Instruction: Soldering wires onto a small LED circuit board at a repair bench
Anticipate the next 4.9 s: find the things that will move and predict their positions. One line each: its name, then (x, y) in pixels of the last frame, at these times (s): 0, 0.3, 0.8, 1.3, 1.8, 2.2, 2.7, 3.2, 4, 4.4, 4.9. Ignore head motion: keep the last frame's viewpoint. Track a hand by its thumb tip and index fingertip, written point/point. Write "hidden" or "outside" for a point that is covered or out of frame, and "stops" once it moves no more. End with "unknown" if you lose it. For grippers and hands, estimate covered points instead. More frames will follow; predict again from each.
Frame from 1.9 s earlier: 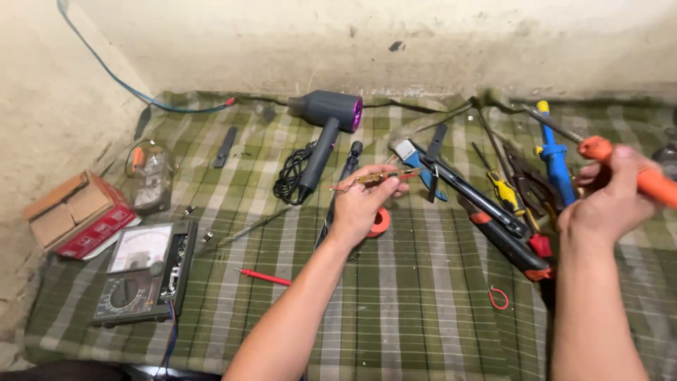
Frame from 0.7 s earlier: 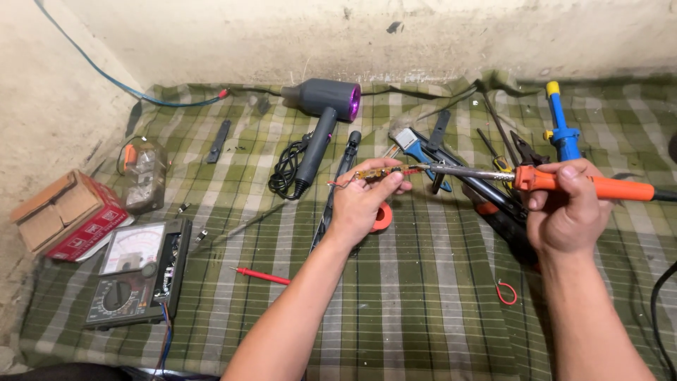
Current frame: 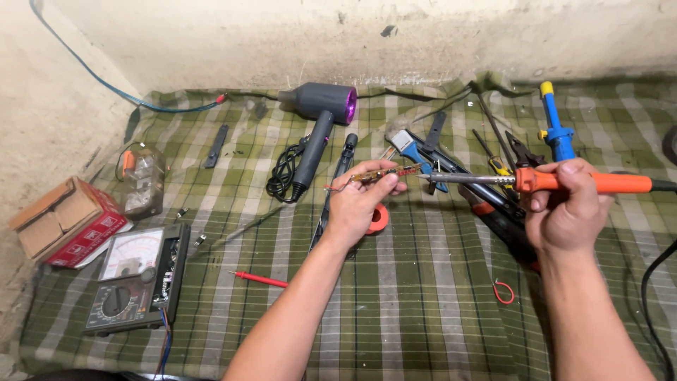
orange soldering iron: (537, 181) (538, 178) (533, 179) (538, 178) outside (540, 168) (526, 179) (524, 180) (530, 180) (526, 182) (536, 178)
right hand: (566, 170)/(551, 177) (567, 168)/(550, 175) (562, 169)/(545, 174) (563, 176)/(549, 174) outside/(670, 177) (565, 169)/(553, 156) (548, 177)/(530, 169) (545, 175)/(529, 169) (552, 176)/(534, 170) (548, 178)/(530, 172) (564, 176)/(544, 167)

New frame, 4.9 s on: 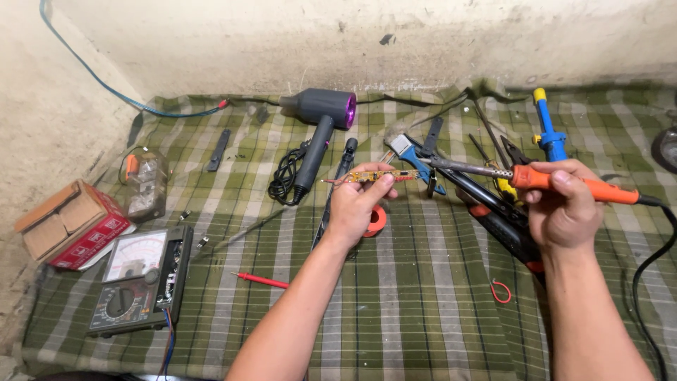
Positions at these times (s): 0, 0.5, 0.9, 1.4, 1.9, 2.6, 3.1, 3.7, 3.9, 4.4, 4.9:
orange soldering iron: (532, 179) (524, 184) (523, 184) (524, 184) (523, 184) (612, 164) (593, 153) (569, 149) (541, 171) (575, 278) (579, 269)
small narrow circuit board with wires: (379, 176) (376, 176) (376, 176) (378, 176) (378, 177) (380, 174) (373, 170) (349, 171) (364, 207) (403, 287) (410, 270)
left hand: (391, 178)/(391, 172) (390, 178)/(392, 173) (391, 178)/(392, 172) (391, 178)/(392, 172) (391, 178)/(392, 172) (389, 175)/(390, 169) (377, 167)/(381, 162) (367, 166)/(363, 164) (386, 209)/(377, 203) (421, 365)/(405, 294) (447, 365)/(420, 297)
right hand: (558, 177)/(539, 169) (546, 178)/(529, 172) (546, 177)/(530, 173) (548, 176)/(531, 173) (547, 178)/(529, 171) (641, 162)/(628, 161) (628, 157)/(609, 148) (559, 151)/(564, 134) (520, 175)/(530, 153) (544, 291)/(558, 267) (551, 281)/(567, 258)

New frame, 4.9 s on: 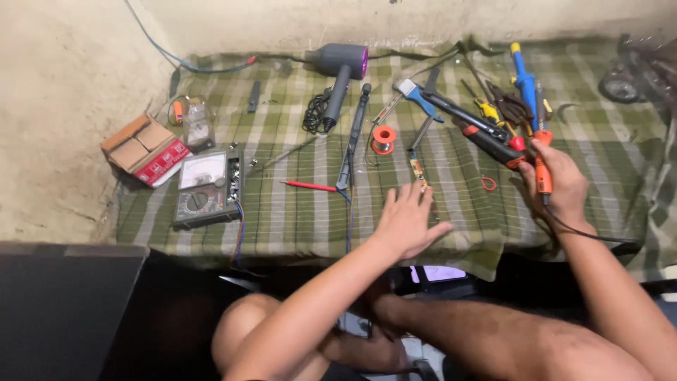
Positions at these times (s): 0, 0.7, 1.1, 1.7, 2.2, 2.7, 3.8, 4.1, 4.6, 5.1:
orange soldering iron: (543, 150) (541, 129) (454, 109) outside (514, 76) (477, 115) (465, 120) (465, 120) (464, 121) (471, 117)
orange spool of solder wire: (383, 140) (406, 121) (430, 136) (406, 141) (391, 149) (394, 154) (403, 160) stops
left hand: (452, 224)/(430, 187) (412, 132)/(408, 114) (433, 135)/(434, 130) (416, 136)/(407, 137) (402, 140)/(399, 142) (400, 145)/(399, 145) (410, 152)/(405, 154) stops
right hand: (524, 164)/(534, 144) (516, 143)/(528, 119) (443, 119)/(445, 102) outside (517, 62)/(524, 73) (463, 107)/(469, 115) (447, 114)/(455, 123) (447, 114)/(454, 123) (447, 115)/(454, 123) (453, 112)/(460, 119)

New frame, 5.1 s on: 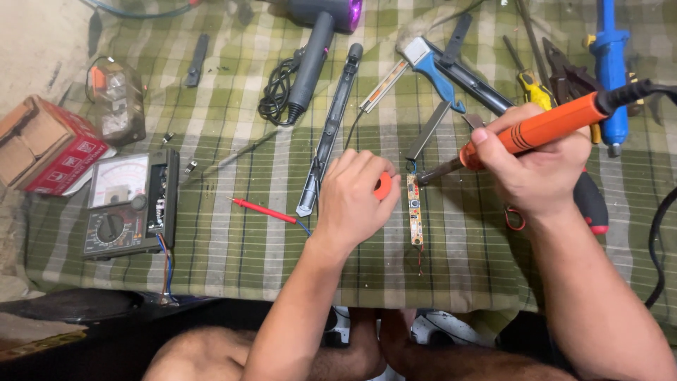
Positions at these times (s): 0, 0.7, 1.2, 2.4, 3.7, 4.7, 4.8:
orange soldering iron: (506, 140) (495, 146) (494, 146) (494, 148) (503, 149) (493, 151) (493, 150)
right hand: (476, 126)/(485, 138) (465, 132)/(475, 149) (465, 133)/(473, 150) (465, 134)/(475, 150) (471, 135)/(478, 149) (463, 136)/(471, 154) (462, 136)/(471, 154)

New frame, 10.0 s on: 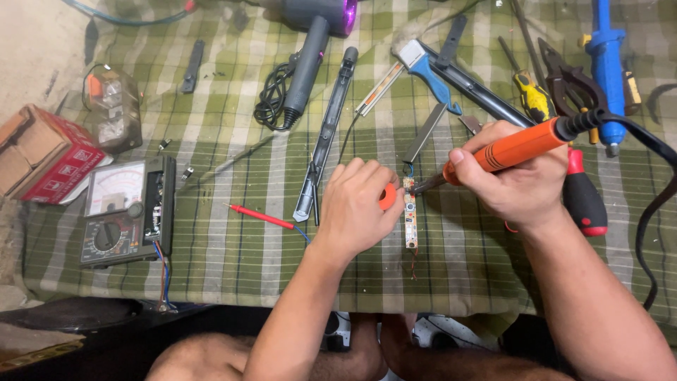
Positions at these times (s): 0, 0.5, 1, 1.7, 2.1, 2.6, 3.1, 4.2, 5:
orange soldering iron: (487, 158) (491, 156) (487, 157) (486, 157) (495, 156) (485, 158) (484, 158) hidden outside
orange spool of solder wire: (387, 196) (384, 194) (387, 196) (388, 196) (383, 192) (388, 197) (389, 197) (251, 133) (259, 163)
left hand: (399, 187)/(387, 189) (397, 185)/(387, 186) (398, 187)/(387, 190) (400, 188)/(389, 191) (395, 184)/(385, 185) (400, 189)/(389, 192) (400, 189)/(389, 192) (268, 122)/(247, 123) (428, 242)/(405, 225)
right hand: (455, 145)/(466, 164) (459, 144)/(471, 162) (455, 144)/(467, 167) (454, 145)/(463, 163) (461, 143)/(471, 159) (453, 146)/(464, 165) (452, 147)/(465, 166) outside (672, 131)/outside

